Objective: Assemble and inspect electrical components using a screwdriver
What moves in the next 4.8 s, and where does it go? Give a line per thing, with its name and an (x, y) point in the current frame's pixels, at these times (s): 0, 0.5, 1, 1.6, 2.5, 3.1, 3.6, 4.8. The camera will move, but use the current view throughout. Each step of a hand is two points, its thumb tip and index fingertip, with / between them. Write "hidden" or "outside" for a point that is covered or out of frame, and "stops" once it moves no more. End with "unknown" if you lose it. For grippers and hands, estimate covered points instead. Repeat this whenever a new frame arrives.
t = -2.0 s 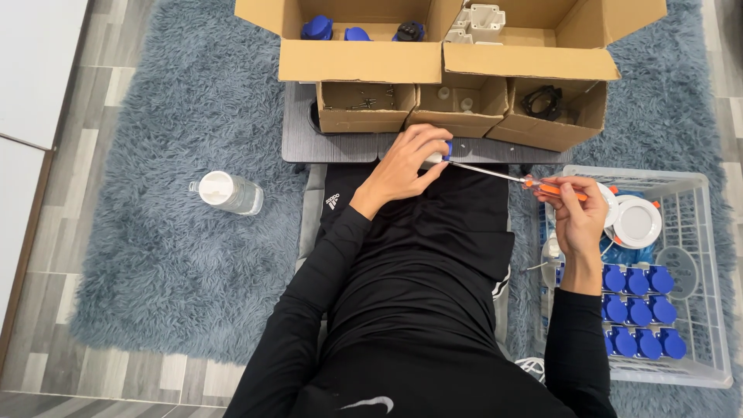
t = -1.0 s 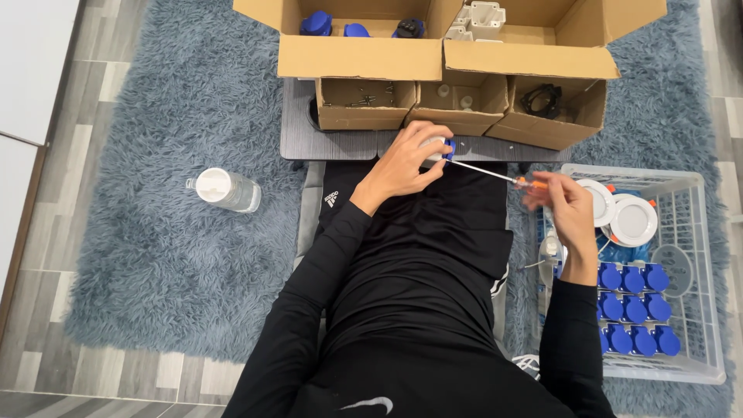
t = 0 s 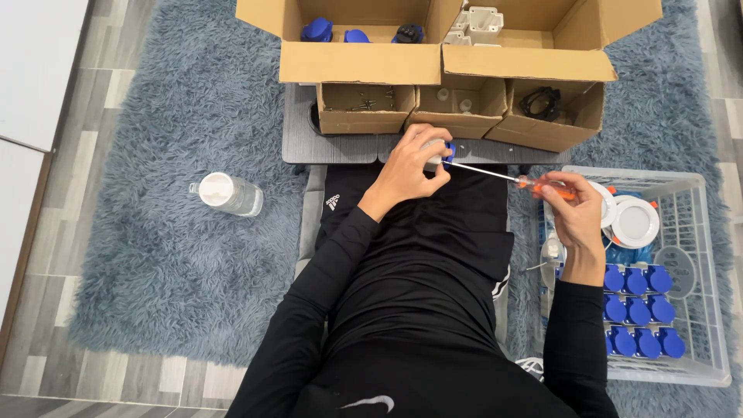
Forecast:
orange-handled screwdriver: (519, 181) (518, 181) (519, 181) (517, 175) (517, 178) (525, 180) (534, 174) (526, 174)
left hand: (439, 166)/(445, 157) (439, 166)/(444, 156) (442, 166)/(446, 154) (440, 171)/(443, 160) (441, 168)/(442, 156) (449, 160)/(452, 151) (388, 104)/(390, 104) (432, 177)/(444, 151)
right hand: (545, 187)/(552, 173) (547, 185)/(550, 171) (553, 180)/(552, 170) (550, 174)/(548, 167) (555, 174)/(544, 174) (562, 181)/(553, 176) (575, 179)/(564, 172) (574, 179)/(566, 173)

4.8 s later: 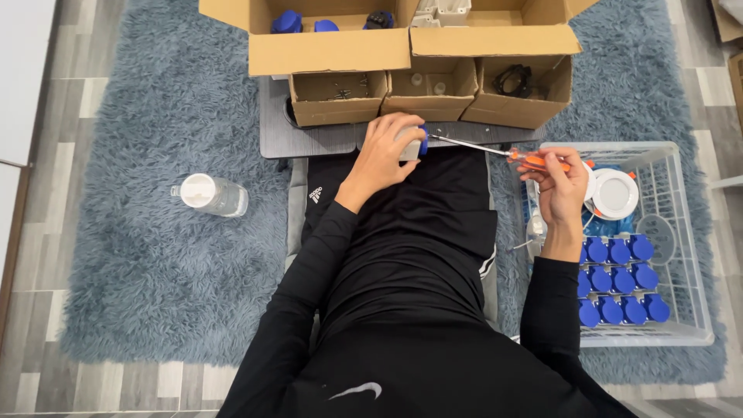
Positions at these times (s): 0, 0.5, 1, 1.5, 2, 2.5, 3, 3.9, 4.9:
orange-handled screwdriver: (509, 153) (505, 159) (498, 163) stops
left hand: (415, 162)/(425, 135) (426, 151)/(421, 144) (426, 151)/(426, 142) (424, 151)/(425, 146) (423, 153)/(425, 146) stops
right hand: (555, 155)/(547, 150) (549, 159)/(542, 155) (540, 154)/(527, 156) (523, 171)/(524, 156) (526, 167)/(531, 158) (526, 167)/(531, 152) (527, 161)/(527, 155) stops

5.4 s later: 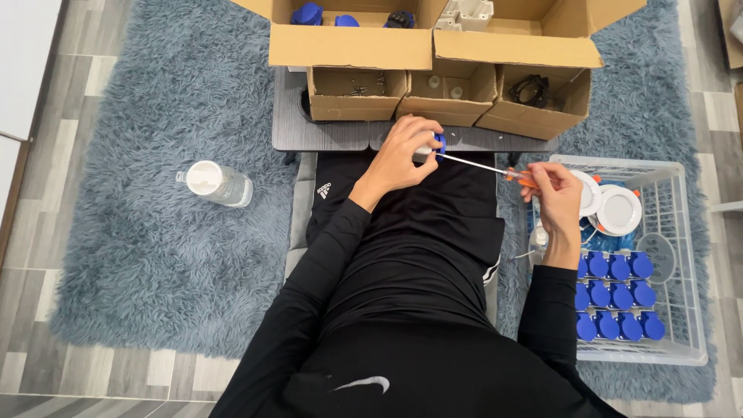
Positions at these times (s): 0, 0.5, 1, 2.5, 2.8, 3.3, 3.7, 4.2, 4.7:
orange-handled screwdriver: (506, 173) (504, 172) (517, 172) (436, 211) (433, 210) (432, 209) (432, 210) (457, 203) (484, 183)
blue lidded socket with black terminal block: (440, 144) (439, 144) (436, 147) (435, 142) (432, 141) (429, 137) (431, 130) (392, 110) (378, 121)
left hand: (433, 154)/(435, 148) (432, 156)/(434, 147) (440, 152)/(439, 143) (423, 166)/(442, 141) (433, 166)/(436, 134) (429, 163)/(436, 131) (436, 155)/(440, 125) (368, 99)/(387, 87) (349, 97)/(386, 100)
right hand: (538, 166)/(533, 163) (542, 164)/(531, 164) (555, 172)/(549, 169) (448, 219)/(446, 205) (446, 217)/(443, 204) (444, 223)/(441, 205) (446, 226)/(444, 208) (473, 215)/(475, 202) (496, 203)/(495, 184)

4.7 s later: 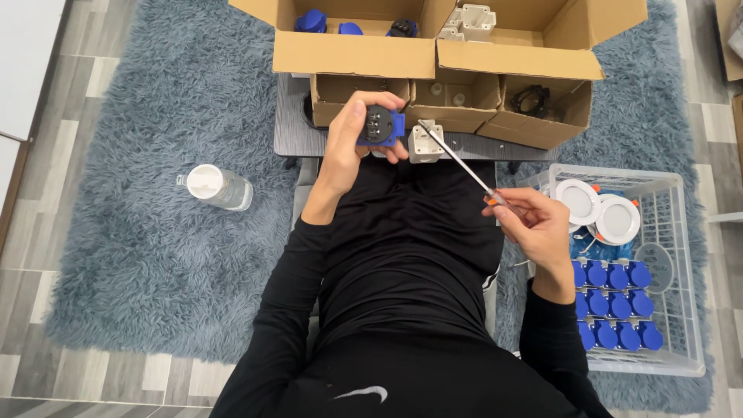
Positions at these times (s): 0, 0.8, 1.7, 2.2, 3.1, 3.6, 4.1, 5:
orange-handled screwdriver: (485, 189) (473, 195) (450, 206) (452, 210) (452, 210) (449, 217) (440, 223) (445, 219)
blue lidded socket with black terminal block: (382, 127) (387, 141) (386, 147) (387, 151) (384, 148) (385, 151) (382, 152) (381, 146)
left hand: (354, 102)/(390, 105) (413, 132)/(410, 134) (414, 133)/(400, 150) (415, 136)/(402, 155) (411, 131)/(401, 147) (415, 139)/(402, 154) (414, 138)/(400, 157) (413, 130)/(400, 144)
right hand: (498, 210)/(497, 190) (475, 210)/(483, 194) (465, 221)/(456, 212) (460, 226)/(456, 214) (465, 226)/(460, 213) (469, 225)/(451, 232) (455, 232)/(440, 232) (463, 232)/(448, 228)

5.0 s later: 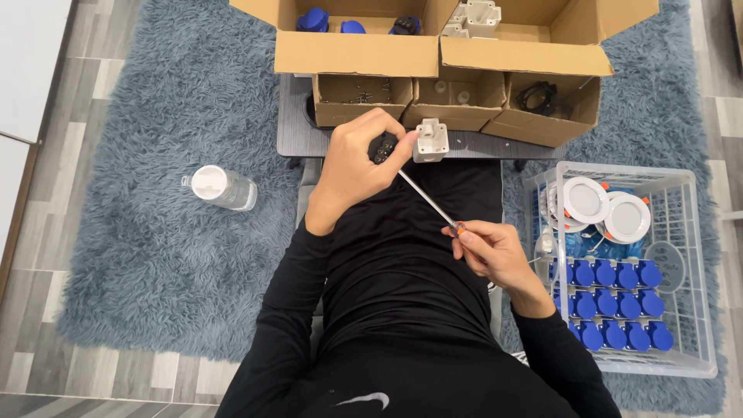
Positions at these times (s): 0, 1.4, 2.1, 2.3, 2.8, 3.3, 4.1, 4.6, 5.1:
orange-handled screwdriver: (449, 221) (447, 215) (441, 215) (440, 211) (441, 215) (434, 211) (414, 219) stops
blue lidded socket with black terminal block: (383, 149) (380, 142) (378, 138) (377, 138) (376, 138) (367, 131) (386, 140) (440, 179) (449, 194)
left hand: (415, 132)/(402, 147) (412, 128)/(399, 145) (406, 123)/(393, 144) (405, 121)/(394, 141) (405, 121)/(392, 140) (399, 116)/(388, 128) (414, 154)/(406, 120) (438, 157)/(461, 151) (450, 170)/(473, 177)
right hand: (468, 234)/(452, 230) (453, 235)/(449, 219) (453, 228)/(440, 223) (440, 229)/(444, 213) (450, 227)/(437, 222) (443, 228)/(435, 218) (423, 231)/(420, 214) (432, 207)/(459, 164) (423, 209)/(460, 166)

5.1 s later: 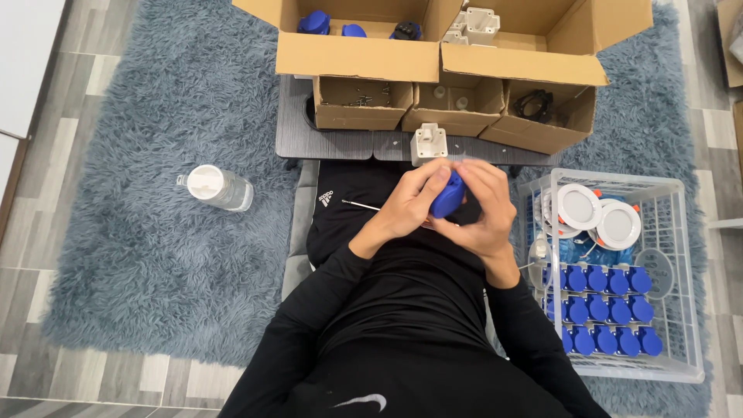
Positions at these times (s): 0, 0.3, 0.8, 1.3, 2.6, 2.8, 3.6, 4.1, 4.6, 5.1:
blue lidded socket with black terminal block: (447, 194) (445, 201) (442, 201) (449, 186) (443, 174) (447, 173) (448, 176) (454, 175) stops
left hand: (449, 170)/(471, 177) (436, 169)/(459, 198) (438, 174)/(455, 201) (449, 191)/(461, 170) (448, 183)/(451, 152) (450, 191)/(452, 152) (448, 179)/(453, 148) (451, 194)/(456, 157) (447, 187)/(450, 150) (455, 194)/(456, 161)
right hand: (421, 209)/(458, 166) (470, 237)/(459, 189) (456, 236)/(454, 188) (426, 206)/(469, 169) (442, 193)/(456, 164) (453, 192)/(468, 151) (448, 190)/(462, 163) (464, 188)/(472, 154) (451, 193)/(470, 166) (477, 189)/(472, 149)

